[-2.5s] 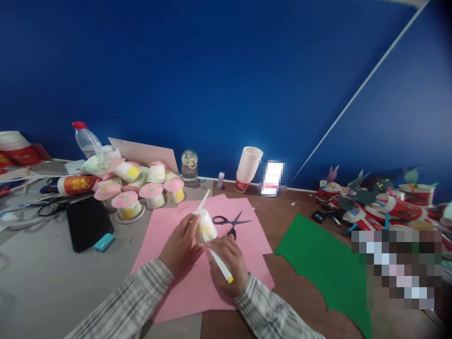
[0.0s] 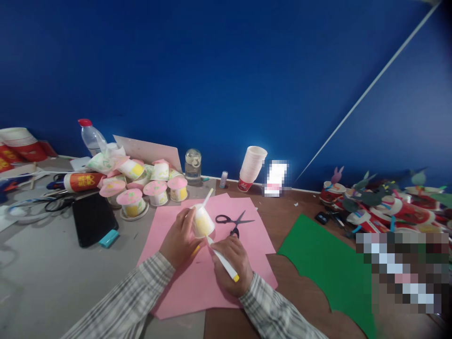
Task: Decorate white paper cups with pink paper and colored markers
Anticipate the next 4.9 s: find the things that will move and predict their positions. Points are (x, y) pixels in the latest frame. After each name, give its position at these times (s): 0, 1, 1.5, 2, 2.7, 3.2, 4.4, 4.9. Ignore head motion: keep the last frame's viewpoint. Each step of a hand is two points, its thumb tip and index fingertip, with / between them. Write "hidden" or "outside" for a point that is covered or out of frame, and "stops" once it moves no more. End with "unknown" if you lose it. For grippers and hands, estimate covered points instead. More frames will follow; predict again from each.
right hand: (215, 257)/(209, 249) (212, 258)/(207, 249) (214, 258)/(209, 251) (213, 253)/(208, 244) (216, 252)/(211, 242) (217, 249)/(213, 239) stops

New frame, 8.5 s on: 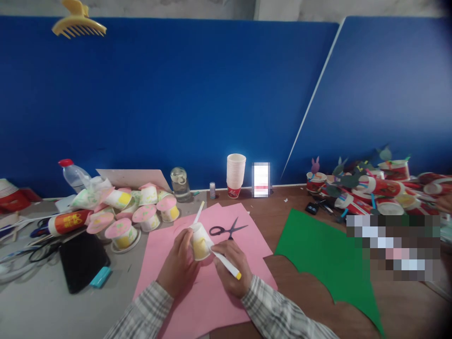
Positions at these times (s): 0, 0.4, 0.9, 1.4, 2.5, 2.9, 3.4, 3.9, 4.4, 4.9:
right hand: (216, 259)/(211, 252) (216, 259)/(212, 253) (217, 260)/(212, 255) (218, 262)/(211, 259) (218, 262)/(210, 259) (218, 263)/(211, 261) (218, 261)/(212, 258) (217, 259)/(212, 256) (218, 257)/(213, 251) (218, 255)/(213, 251)

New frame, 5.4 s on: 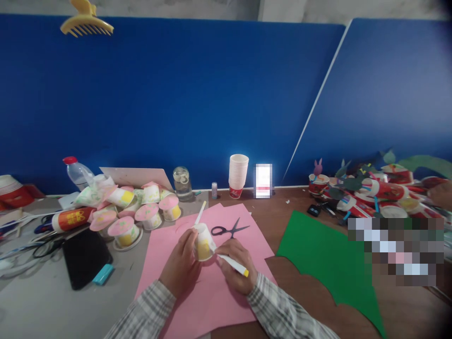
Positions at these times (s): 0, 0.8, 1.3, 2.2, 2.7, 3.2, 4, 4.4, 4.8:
right hand: (220, 257)/(215, 254) (219, 260)/(212, 256) (219, 262)/(213, 262) (219, 264)/(213, 265) (221, 264)/(213, 262) (222, 264)/(215, 266) stops

